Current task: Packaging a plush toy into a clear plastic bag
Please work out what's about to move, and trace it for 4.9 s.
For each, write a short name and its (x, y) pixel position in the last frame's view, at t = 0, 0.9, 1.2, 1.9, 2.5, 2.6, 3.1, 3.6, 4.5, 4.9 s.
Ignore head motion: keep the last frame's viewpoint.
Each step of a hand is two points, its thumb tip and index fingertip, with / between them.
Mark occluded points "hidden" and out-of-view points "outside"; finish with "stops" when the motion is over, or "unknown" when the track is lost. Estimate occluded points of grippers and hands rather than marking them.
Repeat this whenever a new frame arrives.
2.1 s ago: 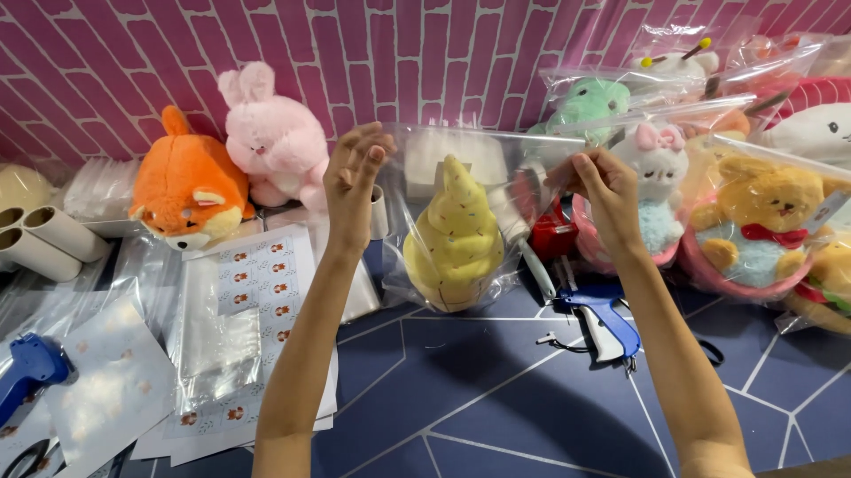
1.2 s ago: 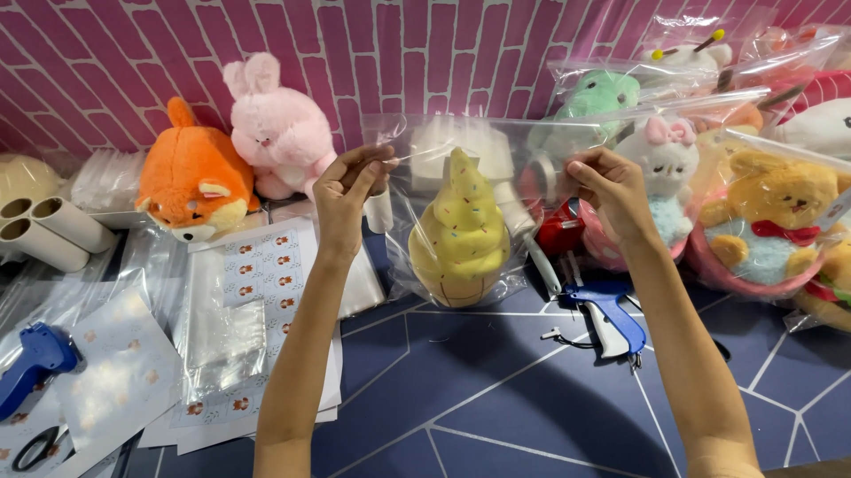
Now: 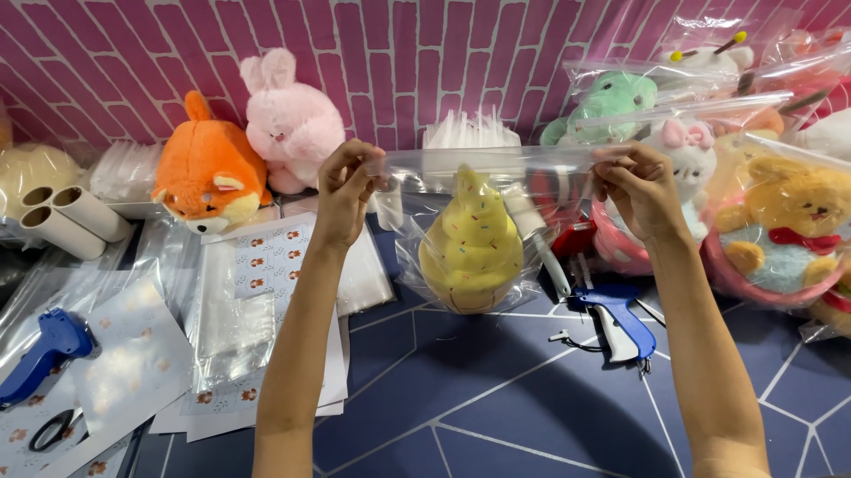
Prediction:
left hand: (380, 160)/(382, 151) (397, 175)/(387, 160) (398, 173)/(384, 150) (394, 171)/(389, 177) (375, 173)/(399, 183) (401, 190)/(394, 169) (406, 179)/(396, 159) (399, 173)/(389, 153) (384, 192)/(400, 200) (385, 190)/(398, 200)
right hand: (601, 168)/(597, 155) (593, 172)/(593, 162) (583, 186)/(588, 159) (600, 171)/(596, 157) (626, 159)/(600, 165) (601, 167)/(592, 158) (592, 175)/(594, 128) (598, 169)/(591, 158) (602, 177)/(584, 182) (593, 187)/(577, 184)

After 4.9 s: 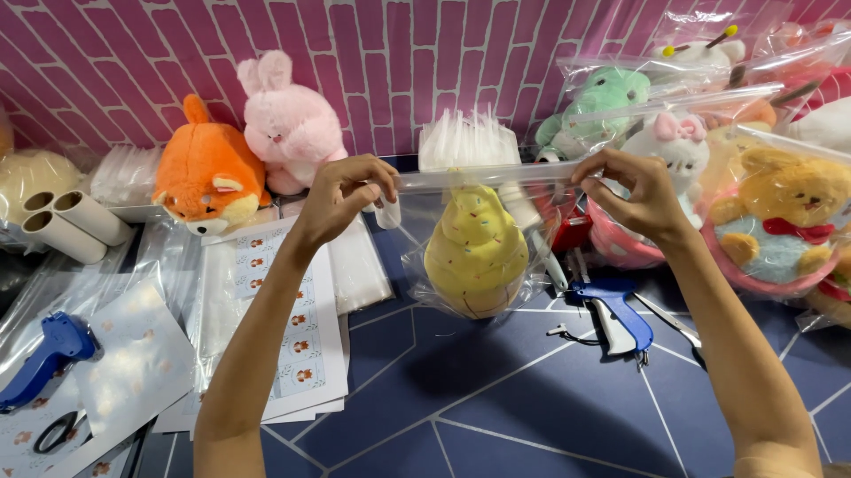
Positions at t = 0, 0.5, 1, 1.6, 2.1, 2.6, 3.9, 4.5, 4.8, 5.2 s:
yellow ice cream plush in clear plastic bag: (475, 247) (475, 245) (475, 242) (470, 223) (474, 222) stops
left hand: (381, 189)/(394, 200) (376, 185)/(394, 156) (382, 178)/(396, 172) (376, 161)/(380, 147) (378, 161)/(385, 131) (534, 152)/(528, 141) (504, 154)/(497, 156) (506, 157)/(499, 159) stops
right hand: (587, 183)/(571, 180) (582, 181)/(577, 146) (584, 167)/(572, 168) (577, 162)/(570, 156) (581, 165)/(573, 159) (584, 166)/(577, 160) (582, 215)/(576, 205) (557, 229)/(571, 189) (550, 230)/(566, 188) (551, 210)/(560, 215)

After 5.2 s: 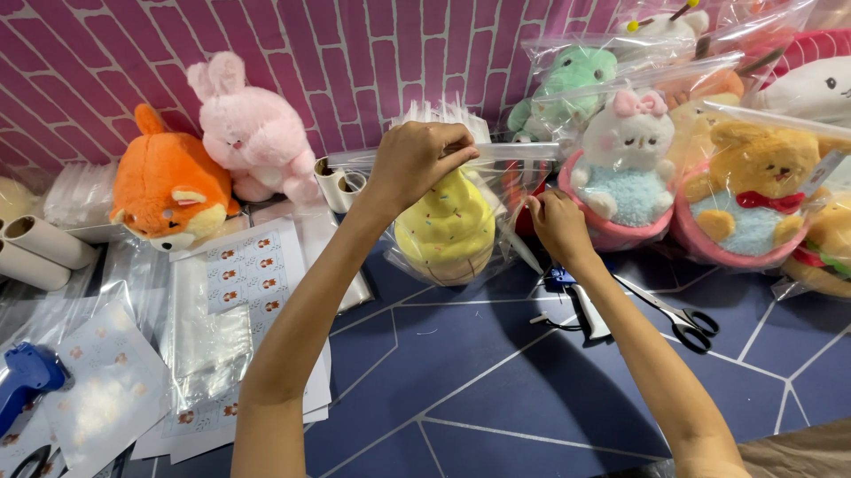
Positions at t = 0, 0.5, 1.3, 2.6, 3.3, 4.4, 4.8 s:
piece of clear tape: hidden hidden (537, 214) (490, 164) (497, 157) (500, 160) hidden
right hand: (525, 198)/(535, 201) (529, 200)/(529, 202) (539, 214)/(534, 224) (498, 163)/(493, 161) (496, 155)/(498, 165) (505, 159)/(512, 115) (492, 169)/(505, 162)

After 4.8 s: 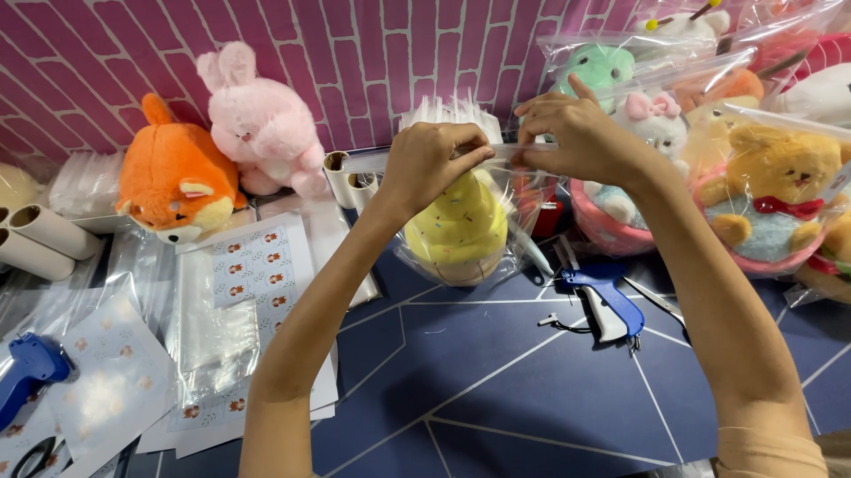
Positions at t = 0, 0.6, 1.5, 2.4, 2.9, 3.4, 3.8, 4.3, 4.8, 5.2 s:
left hand: (491, 152)/(484, 151) (502, 157)/(490, 153) (390, 152)/(392, 140) (388, 170)/(387, 167) (403, 174)/(398, 159) (392, 168)/(394, 158) stops
right hand: (512, 167)/(524, 161) (520, 174)/(527, 173) (531, 169)/(525, 153) (532, 166)/(517, 153) (535, 165)/(521, 153) (582, 151)/(589, 81) (556, 203)/(560, 195) (547, 197)/(545, 198) (559, 199)/(555, 200) (544, 215)/(544, 215)

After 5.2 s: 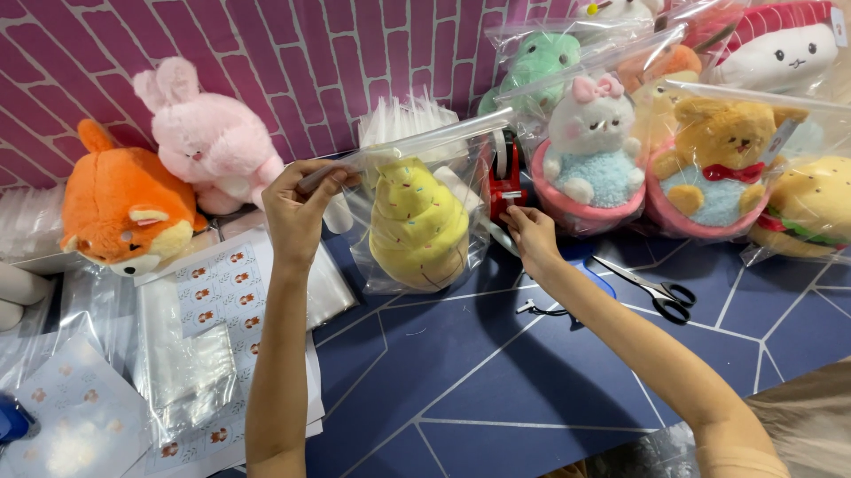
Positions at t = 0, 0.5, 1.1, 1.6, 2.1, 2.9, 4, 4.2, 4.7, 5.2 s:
piece of clear tape: hidden (516, 209) (514, 215) (458, 181) (380, 189) (374, 175) hidden hidden hidden hidden
left hand: (350, 170)/(344, 167) (353, 169)/(348, 167) (352, 170)/(348, 166) (347, 175)/(345, 174) (364, 175)/(362, 173) (366, 176)/(366, 170) (383, 171)/(353, 154) (381, 172)/(344, 145) (366, 164)/(358, 156) (348, 164)/(341, 151)
right hand: (509, 205)/(509, 206) (517, 208)/(514, 209) (520, 213)/(516, 216) (457, 186)/(456, 175) (384, 190)/(386, 188) (386, 184)/(372, 171) (376, 166)/(387, 162) (379, 172)/(385, 161) (428, 150)/(429, 138) (457, 152)/(450, 142)

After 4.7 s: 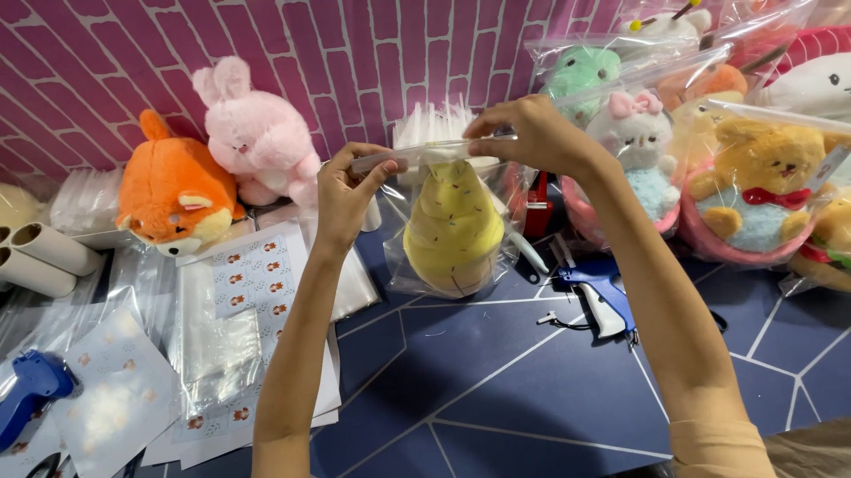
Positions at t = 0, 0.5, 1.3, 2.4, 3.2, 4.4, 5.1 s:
yellow ice cream plush in clear plastic bag: (452, 226) (450, 227) (449, 236) (488, 239) (642, 219) (467, 239) (446, 232)
black-handled scissors: (685, 312) (685, 312) (685, 312) (685, 312) (685, 312) (693, 333) (537, 320)
left hand: (407, 164)/(400, 155) (390, 162)/(383, 150) (299, 186)/(390, 167) (444, 211)/(440, 182) (607, 253)/(591, 194) (419, 240)/(419, 218) (395, 235)/(396, 214)
right hand: (466, 153)/(467, 143) (494, 158)/(487, 148) (481, 258)/(484, 237) (511, 274)/(532, 226) (697, 243)/(694, 232) (693, 344)/(692, 331) (541, 325)/(535, 314)

